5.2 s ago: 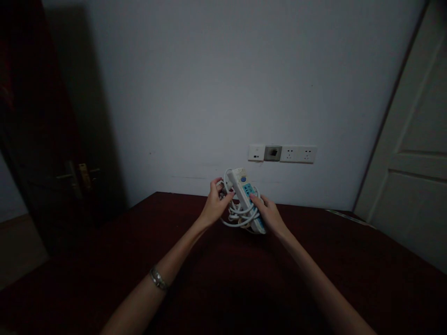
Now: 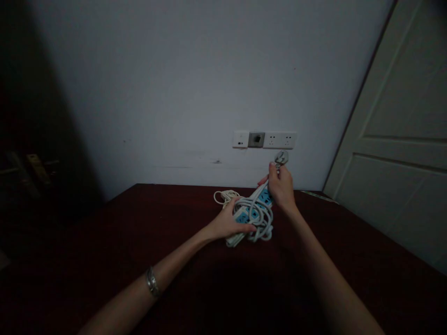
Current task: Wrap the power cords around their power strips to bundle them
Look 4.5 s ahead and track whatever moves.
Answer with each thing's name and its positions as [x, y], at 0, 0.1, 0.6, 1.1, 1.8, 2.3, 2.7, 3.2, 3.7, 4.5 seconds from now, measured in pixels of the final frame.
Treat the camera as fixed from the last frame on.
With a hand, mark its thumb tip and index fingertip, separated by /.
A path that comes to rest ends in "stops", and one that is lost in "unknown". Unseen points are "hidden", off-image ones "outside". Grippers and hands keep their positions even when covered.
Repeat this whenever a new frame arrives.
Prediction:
white power strip with blue sockets: [251, 215] [252, 217] [259, 222] [232, 202] [215, 198] [225, 197] [228, 201] [213, 194] [200, 197] [196, 203]
left hand: [254, 227]/[247, 200] [256, 231]/[247, 202] [263, 230]/[253, 209] [236, 204]/[227, 193] [219, 198]/[212, 190] [227, 208]/[221, 187] [227, 212]/[224, 193] [215, 193]/[205, 187] [201, 189]/[200, 190] [201, 200]/[190, 195]
right hand: [269, 163]/[267, 171] [268, 163]/[264, 173] [280, 165]/[275, 179] [266, 165]/[266, 172] [236, 186]/[242, 192] [244, 185]/[242, 181] [240, 195]/[237, 188] [249, 181]/[254, 179] [234, 204]/[237, 198] [266, 202]/[266, 199]

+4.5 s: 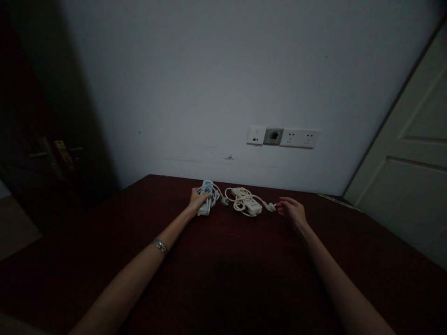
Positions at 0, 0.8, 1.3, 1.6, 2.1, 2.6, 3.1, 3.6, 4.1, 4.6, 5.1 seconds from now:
left hand: [211, 195]/[200, 189] [212, 194]/[203, 189] [193, 186]/[196, 190] [193, 193]/[193, 194] [191, 198]/[195, 199] stops
right hand: [280, 203]/[280, 199] [295, 210]/[293, 206] [291, 210]/[288, 208] [280, 215]/[278, 216] [280, 216]/[278, 216] [281, 216]/[280, 216] [281, 218]/[279, 218] [284, 206]/[283, 202] [245, 207]/[257, 194] [246, 209]/[252, 193] [251, 202]/[257, 191]

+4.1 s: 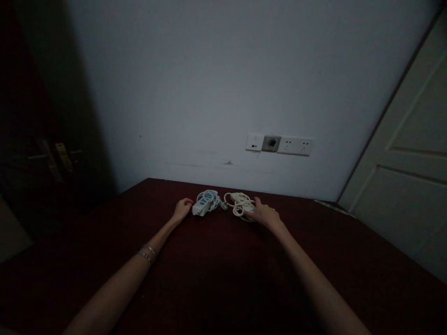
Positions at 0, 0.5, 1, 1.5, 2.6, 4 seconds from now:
cream power strip with cord: [243, 205] [243, 204] [247, 200] [248, 185] [233, 215] [214, 184]
left hand: [190, 205]/[194, 204] [190, 205]/[194, 205] [191, 205]/[194, 205] [194, 184]/[196, 183] unknown
right hand: [245, 212]/[255, 200] [245, 215]/[251, 199] [250, 207]/[256, 196] [262, 196]/[260, 177] [250, 187]/[251, 177] [267, 176]/[262, 179]

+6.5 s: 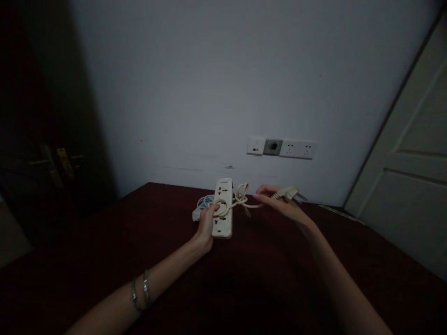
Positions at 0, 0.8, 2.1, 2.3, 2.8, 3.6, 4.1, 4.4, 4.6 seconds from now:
cream power strip with cord: [223, 207] [222, 196] [229, 197] [230, 199] [236, 199] [231, 198] [228, 200] [223, 195] [218, 191]
left hand: [220, 205]/[223, 205] [217, 202]/[216, 195] [224, 208]/[225, 193] [226, 208]/[227, 195] [228, 230]/[230, 189] [226, 209]/[227, 194] [230, 214]/[230, 200] [226, 202]/[224, 194] [221, 196]/[219, 192]
right hand: [255, 195]/[257, 199] [265, 229]/[252, 226] [260, 189]/[248, 196] [262, 185]/[253, 197] [265, 186]/[254, 196] [260, 187]/[249, 196] [258, 186]/[248, 196] [259, 184]/[243, 198] [246, 204]/[243, 206]

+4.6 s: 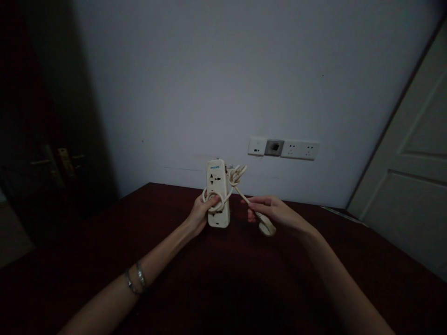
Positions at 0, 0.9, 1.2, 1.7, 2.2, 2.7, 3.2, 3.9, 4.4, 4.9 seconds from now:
cream power strip with cord: [218, 193] [218, 199] [224, 200] [228, 207] [233, 214] [227, 222] [230, 228] [233, 234] [230, 246] [222, 247]
left hand: [220, 197]/[219, 193] [218, 197]/[220, 197] [225, 206]/[224, 199] [233, 217]/[230, 208] [237, 238]/[237, 214] [230, 201]/[228, 191] [220, 208]/[227, 192] [225, 210]/[230, 194] [227, 208]/[227, 202] [234, 220]/[232, 208]
right hand: [246, 205]/[243, 208] [250, 207]/[247, 211] [247, 198]/[252, 203] [246, 197]/[247, 208] [243, 200]/[239, 205] [236, 204]/[240, 218] [240, 199]/[243, 214] [241, 200]/[244, 217] [240, 201]/[244, 218] [233, 212]/[240, 227]

